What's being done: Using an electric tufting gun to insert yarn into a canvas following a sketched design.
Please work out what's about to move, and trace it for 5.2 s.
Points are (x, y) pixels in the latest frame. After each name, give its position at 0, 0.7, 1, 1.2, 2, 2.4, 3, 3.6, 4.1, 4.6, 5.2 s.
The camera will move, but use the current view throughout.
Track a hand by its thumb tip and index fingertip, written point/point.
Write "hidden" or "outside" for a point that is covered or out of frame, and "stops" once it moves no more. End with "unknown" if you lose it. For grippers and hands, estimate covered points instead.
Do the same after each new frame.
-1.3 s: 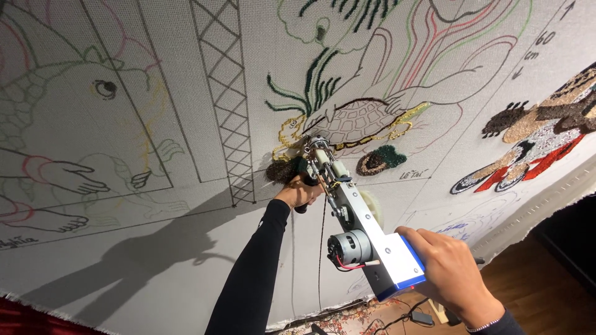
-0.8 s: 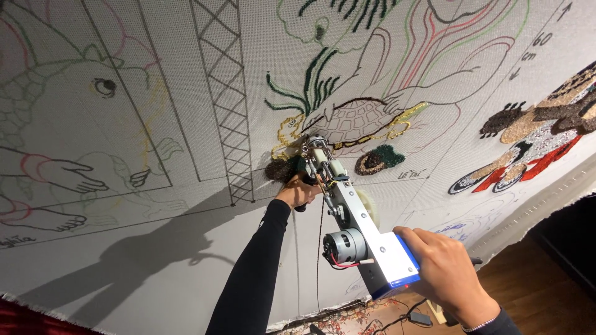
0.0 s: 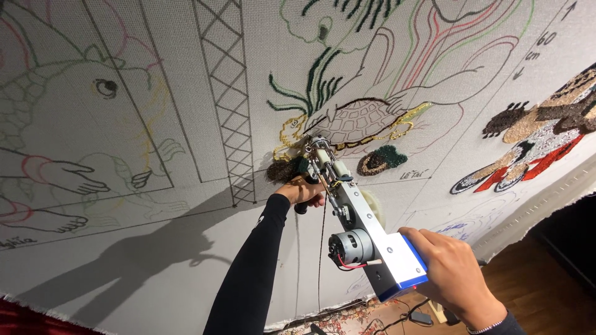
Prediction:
left hand: (328, 181)/(321, 199) (327, 196)/(327, 195) (326, 192)/(322, 200) (326, 190)/(318, 201) (324, 189)/(315, 199) (323, 188)/(320, 195) (326, 191)/(326, 192) (326, 191)/(324, 191) (324, 191)/(326, 188) (328, 192)/(330, 189) (327, 197)/(331, 192)
right hand: (398, 273)/(399, 229) (400, 273)/(399, 229) (400, 270)/(399, 229) (400, 271)/(398, 228) (393, 272)/(396, 228) (392, 276)/(393, 228) (389, 279)/(394, 232) (383, 284)/(390, 238) (388, 278)/(390, 242) (394, 274)/(392, 245) (393, 274)/(392, 248)

